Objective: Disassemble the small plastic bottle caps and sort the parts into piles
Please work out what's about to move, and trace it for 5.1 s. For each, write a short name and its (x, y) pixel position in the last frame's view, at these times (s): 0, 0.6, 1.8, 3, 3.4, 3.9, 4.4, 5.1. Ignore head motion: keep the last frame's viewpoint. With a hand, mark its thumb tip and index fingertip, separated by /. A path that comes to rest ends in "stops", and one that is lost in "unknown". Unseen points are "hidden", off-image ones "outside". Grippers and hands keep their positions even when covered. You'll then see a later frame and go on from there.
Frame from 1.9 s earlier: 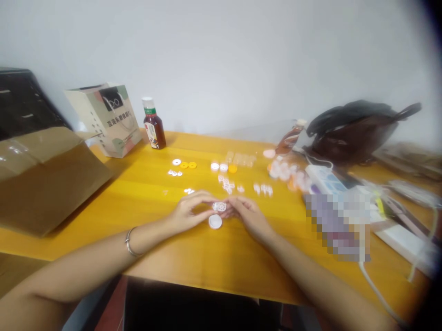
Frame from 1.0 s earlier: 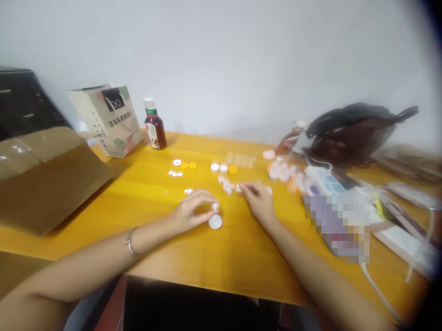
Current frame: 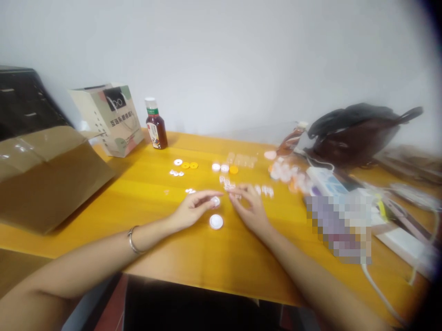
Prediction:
small white plastic stem: (215, 200) (221, 212) (217, 206) (218, 208) (209, 197) (210, 198) (214, 202) (218, 209)
small white plastic clip: hidden (222, 213) (221, 208) (220, 209) (229, 201) (227, 187) hidden hidden
left hand: (216, 202)/(222, 194) (220, 211)/(220, 210) (218, 204)/(213, 211) (217, 204)/(214, 212) (209, 194)/(206, 202) (212, 195)/(209, 203) (214, 198)/(211, 205) (221, 209)/(218, 216)
right hand: (232, 197)/(226, 192) (222, 218)/(218, 210) (225, 204)/(222, 200) (223, 208)/(222, 210) (231, 199)/(232, 203) (229, 184)/(230, 187) unknown

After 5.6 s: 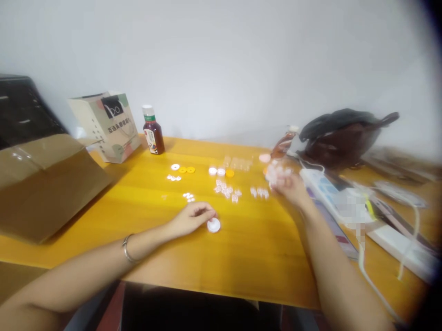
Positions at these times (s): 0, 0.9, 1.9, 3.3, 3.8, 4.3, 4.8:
white round cap: (214, 225) (214, 223) (216, 223) (240, 174) stops
small white plastic stem: (241, 204) (271, 195) (270, 195) (270, 195) (270, 195) (270, 195) hidden
left hand: (215, 212)/(216, 217) (213, 234)/(214, 220) (215, 234)/(214, 221) (213, 233)/(215, 221) (216, 235)/(217, 222) (216, 232)/(217, 222) (216, 229)/(218, 227)
right hand: (270, 184)/(276, 181) (269, 191)/(278, 190) (218, 232)/(219, 224) (239, 175)/(242, 173) (217, 237)/(217, 217) (219, 234)/(214, 214) (214, 233)/(216, 221)

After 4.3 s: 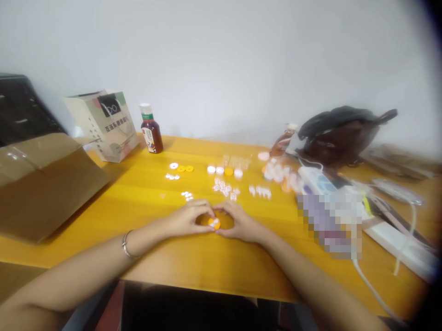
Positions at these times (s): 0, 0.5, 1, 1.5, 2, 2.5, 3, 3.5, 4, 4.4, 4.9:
left hand: (214, 230)/(216, 220) (214, 227)/(217, 225) (215, 223)/(210, 222) (211, 225)/(209, 224) (197, 204)/(193, 206) (182, 196)/(178, 200) (201, 208)/(199, 207) (219, 224)/(218, 221) (218, 223)/(215, 221) (211, 215)/(210, 213) (181, 193)/(178, 196)
right hand: (218, 231)/(213, 212) (212, 231)/(215, 219) (209, 232)/(213, 221) (208, 233)/(213, 222) (209, 234)/(213, 221) (210, 234)/(214, 221) (209, 233)/(214, 221) (209, 235)/(215, 224) (210, 233)/(217, 224) (210, 234)/(214, 223) (211, 234)/(214, 221)

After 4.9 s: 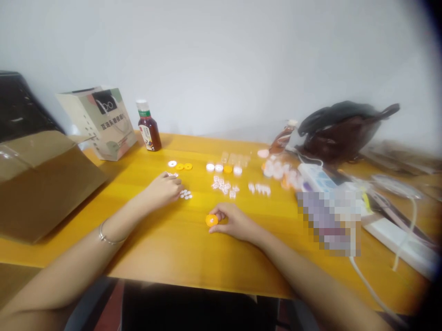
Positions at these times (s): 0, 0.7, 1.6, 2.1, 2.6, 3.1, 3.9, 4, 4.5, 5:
left hand: (179, 191)/(176, 194) (180, 190)/(176, 196) (210, 220)/(210, 218) (210, 220)/(212, 220) (212, 219)/(210, 217) (163, 187)/(160, 190) (158, 193)/(156, 197) (164, 194)/(160, 199) (210, 224)/(211, 221) (210, 226)/(215, 219)

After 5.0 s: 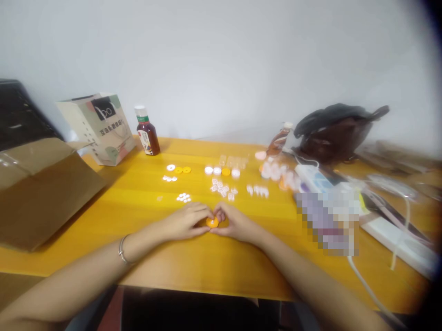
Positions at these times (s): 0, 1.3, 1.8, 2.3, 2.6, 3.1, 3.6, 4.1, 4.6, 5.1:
orange plastic disc: (213, 222) (212, 223) (189, 178) (170, 165) (162, 165) stops
small white gear: hidden hidden (212, 223) (212, 223) (212, 223) (212, 223) (213, 224) (193, 205) (177, 190) (164, 178)
left hand: (209, 229)/(214, 222) (211, 230)/(214, 220) (187, 184)/(188, 174) (171, 167)/(169, 162) (164, 168)/(162, 163) (169, 167)/(168, 162) (214, 228)/(217, 228) (213, 225)/(214, 226) (162, 184)/(161, 186) (163, 180)/(162, 179)

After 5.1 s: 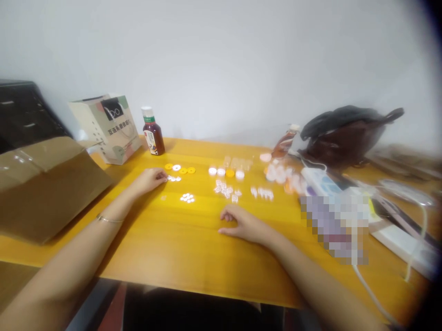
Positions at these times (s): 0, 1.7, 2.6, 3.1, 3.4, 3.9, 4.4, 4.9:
orange and clear cap assembly: hidden (271, 179) (216, 221) stops
left hand: (167, 179)/(167, 179) (214, 241)/(224, 223) (217, 232)/(210, 223) (212, 233)/(212, 224) (215, 234)/(214, 222) (214, 232)/(212, 223) (217, 236)/(213, 222) (216, 234)/(218, 219)
right hand: (221, 231)/(223, 221) (259, 184)/(265, 182) (210, 223)/(221, 226) (215, 226)/(216, 223) (215, 230)/(224, 214) (211, 225)/(213, 217) (213, 242)/(221, 214) (219, 232)/(209, 213)

